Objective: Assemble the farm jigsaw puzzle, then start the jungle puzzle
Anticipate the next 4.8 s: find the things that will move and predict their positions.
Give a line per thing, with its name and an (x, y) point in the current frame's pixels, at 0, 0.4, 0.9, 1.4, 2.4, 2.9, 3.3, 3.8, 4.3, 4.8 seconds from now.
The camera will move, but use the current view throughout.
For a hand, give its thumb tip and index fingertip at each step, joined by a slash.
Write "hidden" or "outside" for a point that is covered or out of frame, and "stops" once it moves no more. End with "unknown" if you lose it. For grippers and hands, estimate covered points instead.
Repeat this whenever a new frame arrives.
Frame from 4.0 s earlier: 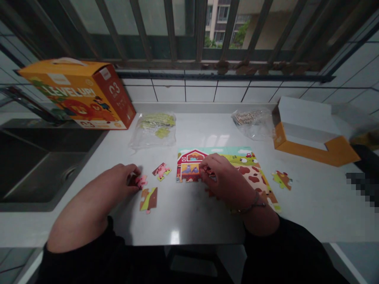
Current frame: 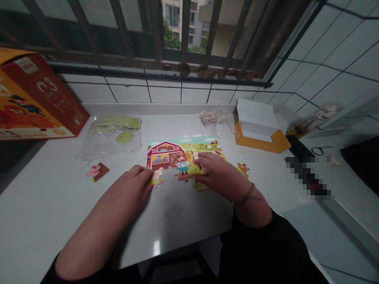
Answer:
green and orange puzzle piece: (243, 169) (241, 168) (241, 165) (170, 176) (167, 176) (167, 176) (168, 175) (168, 175) hidden hidden
pink and brown corner puzzle piece: (98, 171) (98, 171) (98, 171) (98, 171) (98, 171) (102, 173) (105, 174) (110, 176) (157, 188) (155, 201)
left hand: (150, 183)/(154, 178) (150, 183)/(152, 180) (143, 178)/(145, 175) (157, 179)/(160, 178) (158, 182)/(160, 184) (125, 177)/(123, 170) unknown
right hand: (205, 176)/(197, 165) (249, 176)/(247, 169) (242, 172)/(247, 171) (180, 177)/(177, 172) (174, 177)/(167, 178) (172, 174)/(168, 176) (186, 162)/(181, 159) (195, 162)/(192, 162) (175, 184)/(169, 181) (166, 193)/(164, 188)

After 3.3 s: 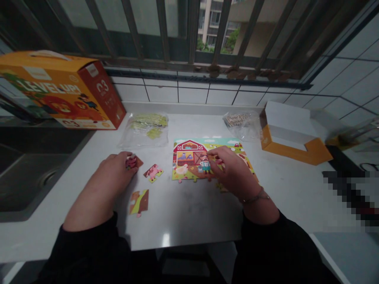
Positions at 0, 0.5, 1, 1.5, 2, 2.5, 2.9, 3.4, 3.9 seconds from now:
pink and brown corner puzzle piece: (140, 163) (145, 165) (187, 181) (184, 193) (178, 199) (182, 189) stops
right hand: (212, 161)/(207, 157) (220, 162)/(217, 162) (201, 180)/(196, 176) (192, 188)/(190, 182) (183, 198)/(189, 191) (184, 190)/(189, 188) (185, 185)/(190, 185) (184, 192)/(185, 190) (185, 194)/(187, 190)

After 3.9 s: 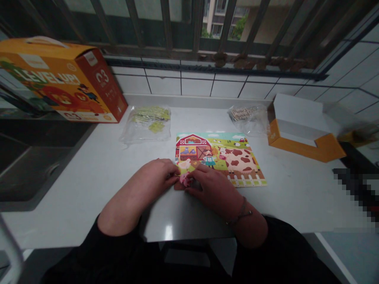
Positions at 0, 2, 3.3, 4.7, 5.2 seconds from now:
pink pig and green puzzle piece: (155, 167) (155, 167) (187, 164) (236, 158) (236, 155)
left hand: (179, 179)/(179, 183) (147, 180)/(143, 166) (192, 166)/(183, 149) unknown
right hand: (188, 188)/(189, 185) (192, 185)/(190, 187) (192, 169)/(193, 165) (230, 165)/(233, 160) (232, 159)/(234, 156)

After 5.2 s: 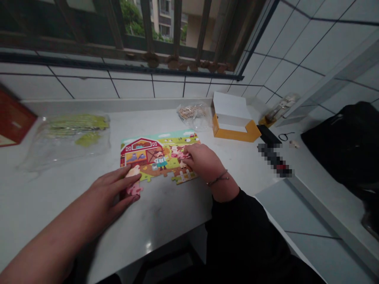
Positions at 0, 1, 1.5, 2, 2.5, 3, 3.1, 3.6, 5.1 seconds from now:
pink pig and green puzzle piece: (184, 155) (145, 184) (151, 187) (132, 147) stops
brown puzzle piece with green stripe: (64, 239) (64, 239) (64, 239) (100, 220) (139, 201) (163, 181) (163, 182) (165, 183) (148, 143)
farm jigsaw puzzle: (165, 158) (165, 158) (165, 158) (165, 158) (165, 158) (165, 158) (165, 158) (165, 158) (150, 150)
left hand: (136, 193)/(140, 177) (141, 195)/(145, 185) unknown
right hand: (182, 159)/(184, 156) (147, 196)/(152, 191) (150, 182)/(154, 184) (160, 163)/(163, 170) (144, 194)/(145, 186) (170, 178)/(168, 175) (171, 179)/(169, 176) (174, 178)/(172, 176) (184, 164)/(181, 156)

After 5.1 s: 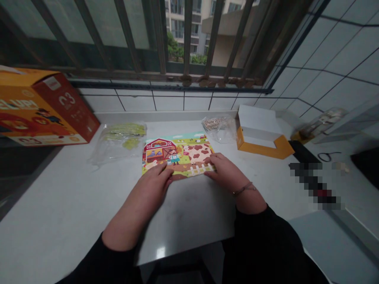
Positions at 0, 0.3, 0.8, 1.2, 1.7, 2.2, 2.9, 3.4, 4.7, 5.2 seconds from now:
farm jigsaw puzzle: (179, 156) (179, 149) (177, 139) stops
clear plastic bag: (120, 141) (120, 141) (120, 141) (120, 141) (120, 141) (119, 140) (128, 156) (138, 174) (138, 172) (146, 166)
stack of jungle puzzle pieces: (125, 131) (125, 131) (125, 131) (125, 131) (125, 131) (123, 132) (131, 150) (133, 164) (132, 169) (136, 166)
left hand: (172, 178)/(174, 173) (169, 168)/(172, 163) (167, 155)/(170, 152) (169, 152)/(170, 147) (174, 152)/(171, 143) (122, 153)/(122, 149) (140, 161)/(139, 164) (115, 157)/(119, 153) (108, 162)/(110, 173) (114, 164)/(120, 157)
right hand: (207, 173)/(204, 164) (205, 164)/(203, 157) (203, 153)/(199, 147) (200, 151)/(198, 144) (197, 151)/(199, 140) (199, 149)/(199, 140) (144, 185)/(136, 182) unknown

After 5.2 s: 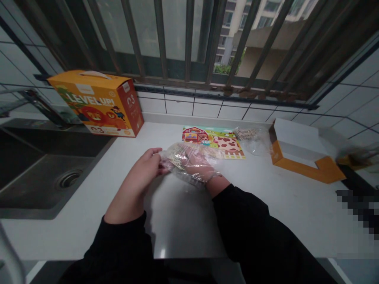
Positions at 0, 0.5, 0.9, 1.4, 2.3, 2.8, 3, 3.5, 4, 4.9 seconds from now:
clear plastic bag: (188, 163) (191, 166) (196, 168) (173, 159) (171, 129) stops
stack of jungle puzzle pieces: (178, 162) (182, 160) (185, 163) (199, 166) (216, 171) (217, 174) (216, 175) (213, 173) (222, 171) (218, 175)

